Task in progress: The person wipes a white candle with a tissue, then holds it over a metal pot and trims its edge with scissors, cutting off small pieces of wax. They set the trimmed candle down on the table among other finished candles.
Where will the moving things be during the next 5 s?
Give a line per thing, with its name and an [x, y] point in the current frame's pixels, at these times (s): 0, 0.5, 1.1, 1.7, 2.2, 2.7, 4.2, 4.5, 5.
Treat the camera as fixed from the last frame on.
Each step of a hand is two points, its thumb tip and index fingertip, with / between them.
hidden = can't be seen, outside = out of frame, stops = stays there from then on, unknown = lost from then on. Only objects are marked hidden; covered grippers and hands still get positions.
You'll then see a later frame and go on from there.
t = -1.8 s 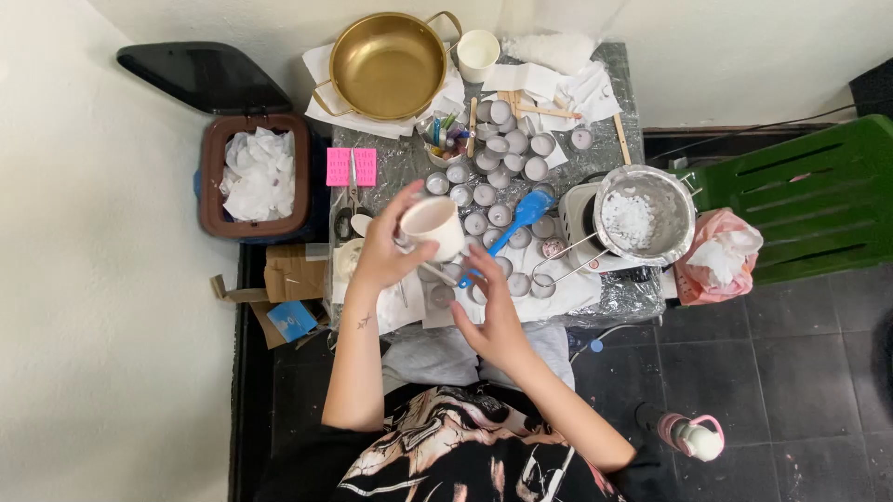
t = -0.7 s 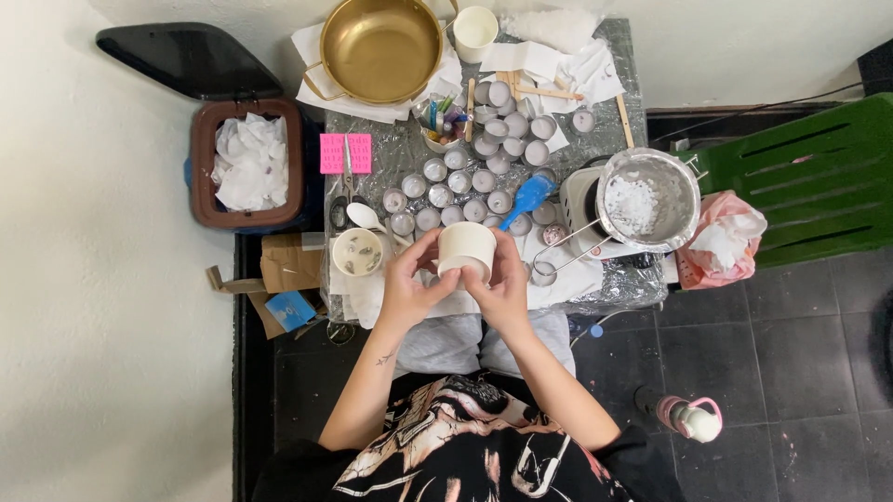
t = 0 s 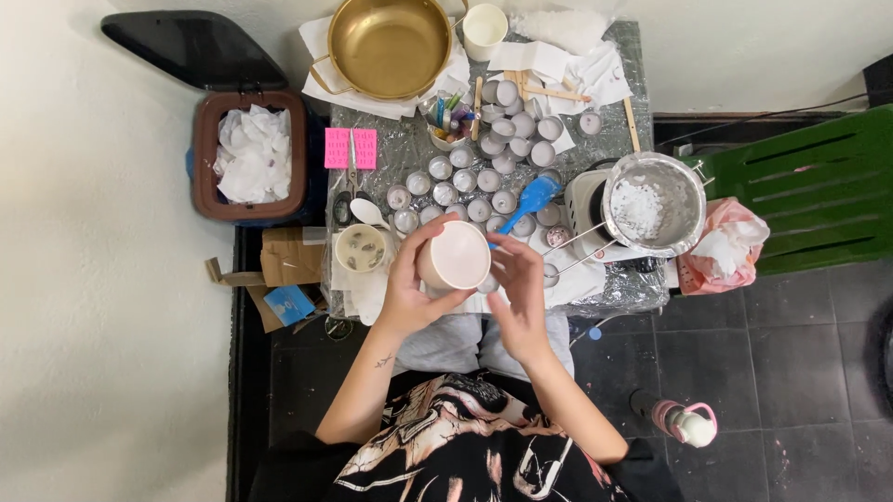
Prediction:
white paper cup with candle: [455, 257] [470, 269] [462, 268] [335, 187] [370, 173] [370, 146] [413, 219] [404, 215] [406, 224]
black-handled scissors: [352, 181] [352, 181] [352, 181] [352, 181] [345, 151] [349, 113] [482, 283] [469, 306] [466, 312]
white plastic spoon: [382, 223] [382, 223] [382, 223] [358, 248] [384, 243] [400, 236] [365, 202] stops
left hand: [472, 291]/[440, 223] [457, 271]/[459, 231] [441, 267]/[449, 238] [344, 183]/[334, 171] [392, 187]/[351, 174] [394, 159]/[363, 147] [431, 251]/[389, 200] [389, 236]/[394, 192] [400, 252]/[386, 160]
right hand: [486, 292]/[506, 245] [496, 266]/[491, 272] [490, 260]/[484, 275] [414, 279]/[419, 276] [437, 293]/[441, 287] [445, 298]/[446, 296] [473, 308]/[474, 298] [464, 337]/[476, 320] [466, 334]/[486, 332]

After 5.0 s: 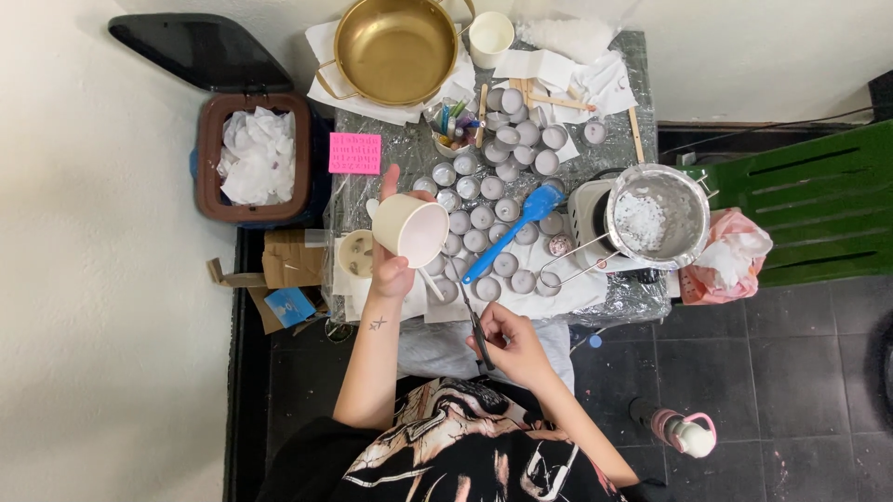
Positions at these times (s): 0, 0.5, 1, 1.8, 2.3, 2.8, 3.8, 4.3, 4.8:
white paper cup with candle: [412, 230] [414, 230] [427, 232] [422, 230] [423, 230] [419, 207] [461, 271] [468, 277] [444, 255]
black-handled scissors: [473, 319] [472, 317] [471, 320] [482, 320] [480, 321] [483, 280] [514, 250] [542, 243] [518, 310]
left hand: [406, 258]/[393, 166] [411, 260]/[399, 167] [433, 267]/[442, 181] [422, 247]/[437, 185] [420, 248]/[440, 189] [387, 193]/[428, 190] [460, 273]/[472, 260] [463, 278]/[481, 269] [437, 260]/[454, 227]
right hand: [468, 340]/[488, 338] [468, 344]/[489, 342] [464, 348]/[483, 350] [474, 348]/[498, 349] [472, 350]/[495, 351] [478, 304]/[493, 303] [498, 264]/[513, 260] [502, 267]/[515, 260] [495, 331]/[515, 328]

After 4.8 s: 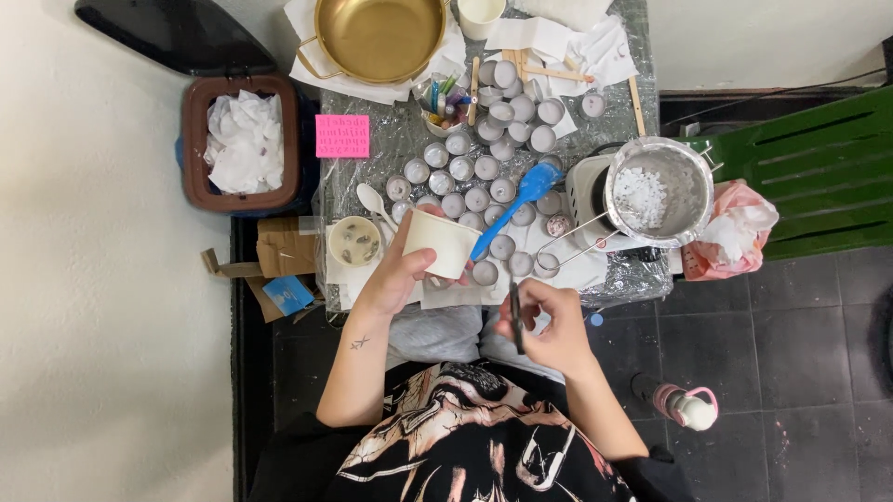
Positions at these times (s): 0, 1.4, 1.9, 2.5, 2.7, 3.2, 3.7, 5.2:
white paper cup with candle: [440, 244] [446, 218] [452, 208] [444, 184] [440, 181] [444, 177] [440, 174] [452, 192]
black-handled scissors: [515, 307] [492, 281] [485, 279] [477, 264] [471, 256] [475, 258] [478, 263] [493, 273]
left hand: [431, 250]/[449, 214] [440, 254]/[463, 198] [434, 244]/[475, 195] [428, 225]/[467, 168] [424, 218]/[459, 162] [445, 210]/[456, 146] [443, 207]/[449, 143] [454, 226]/[462, 170]
right hand: [494, 322]/[515, 317] [484, 307]/[511, 307] [466, 307]/[497, 309] [460, 277]/[488, 291] [452, 277]/[479, 287] [453, 274]/[466, 285] [464, 280]/[467, 302] [483, 293]/[483, 323]

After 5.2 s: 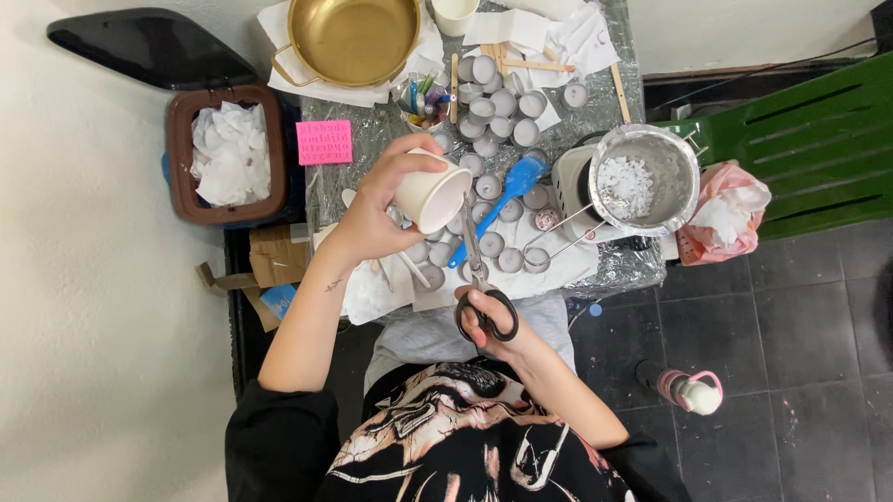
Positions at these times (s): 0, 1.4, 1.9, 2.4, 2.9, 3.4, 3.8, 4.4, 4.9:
white paper cup with candle: [433, 192] [345, 183] [341, 178] [409, 201] [427, 217] [434, 227] [426, 229] [441, 204] [429, 215]
black-handled scissors: [477, 272] [442, 245] [394, 169] stops
left hand: [438, 227]/[440, 170] [335, 184]/[351, 163] [329, 180]/[336, 164] [431, 230]/[390, 167] [402, 210]/[429, 206] [454, 253]/[434, 193] [426, 242]/[430, 211] [447, 240]/[422, 184] [447, 238]/[399, 188]
right hand: [474, 292]/[476, 322] [435, 273]/[468, 260] [415, 204]/[420, 185] [439, 205]/[441, 224] [463, 225]/[463, 248] [472, 219]/[461, 231] [478, 219]/[461, 231] [466, 238]/[449, 233] [461, 233]/[451, 233]

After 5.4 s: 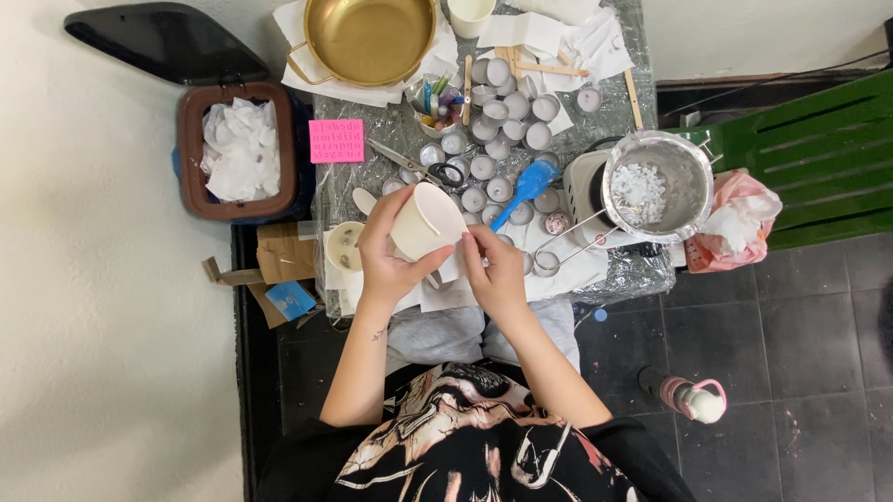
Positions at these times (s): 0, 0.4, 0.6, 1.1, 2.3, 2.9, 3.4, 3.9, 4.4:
white paper cup with candle: [428, 223] [433, 228] [435, 230] [433, 226] [431, 217] [436, 220] [445, 219] [474, 218] [489, 221]
left hand: [448, 246]/[411, 187] [457, 251]/[422, 195] [460, 252]/[428, 196] [457, 251]/[421, 194] [450, 240]/[419, 184] [448, 242]/[427, 191] [451, 239]/[427, 187] [484, 238]/[461, 184] [509, 249]/[473, 184]
right hand: [465, 236]/[461, 234] [458, 247]/[465, 232] [462, 246]/[470, 231] [467, 242]/[469, 231] [470, 226]/[466, 220] [468, 243]/[457, 218] [623, 189]/[629, 187] [678, 196]/[680, 181] [530, 240]/[531, 223]

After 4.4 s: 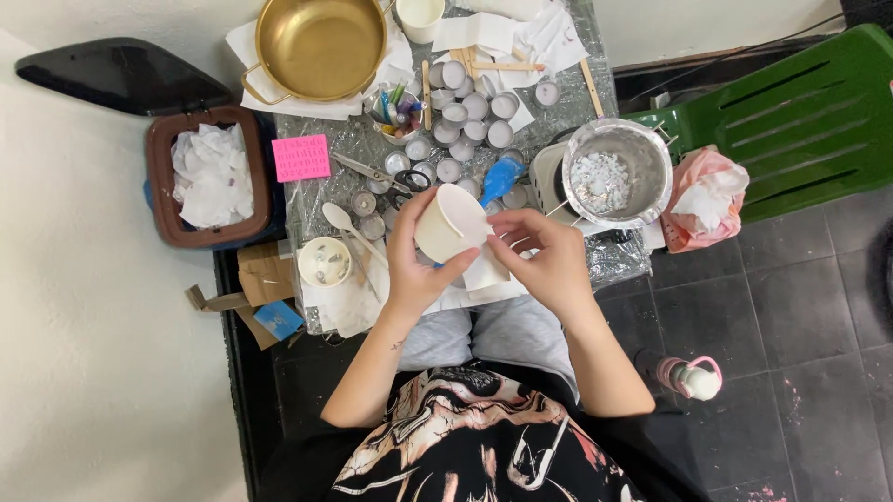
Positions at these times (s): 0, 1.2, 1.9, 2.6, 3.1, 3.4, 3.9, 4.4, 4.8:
white paper cup with candle: [451, 224] [437, 226] [432, 255] [438, 248] [440, 239] [419, 249] [408, 258] [424, 266] [427, 262]
left hand: [473, 250]/[431, 189] [406, 237]/[434, 217] [450, 263]/[443, 214] [438, 269]/[436, 198] [461, 263]/[420, 205] [423, 277]/[432, 210] [369, 269]/[424, 218] [431, 327]/[435, 238] [455, 293]/[433, 227]
right hand: [493, 239]/[492, 222] [482, 242]/[480, 250] [472, 247]/[467, 258] [495, 246]/[479, 254] [473, 248]/[476, 256] [468, 258]/[467, 279] [490, 240]/[466, 243] [462, 269]/[460, 275] [465, 264]/[463, 276]

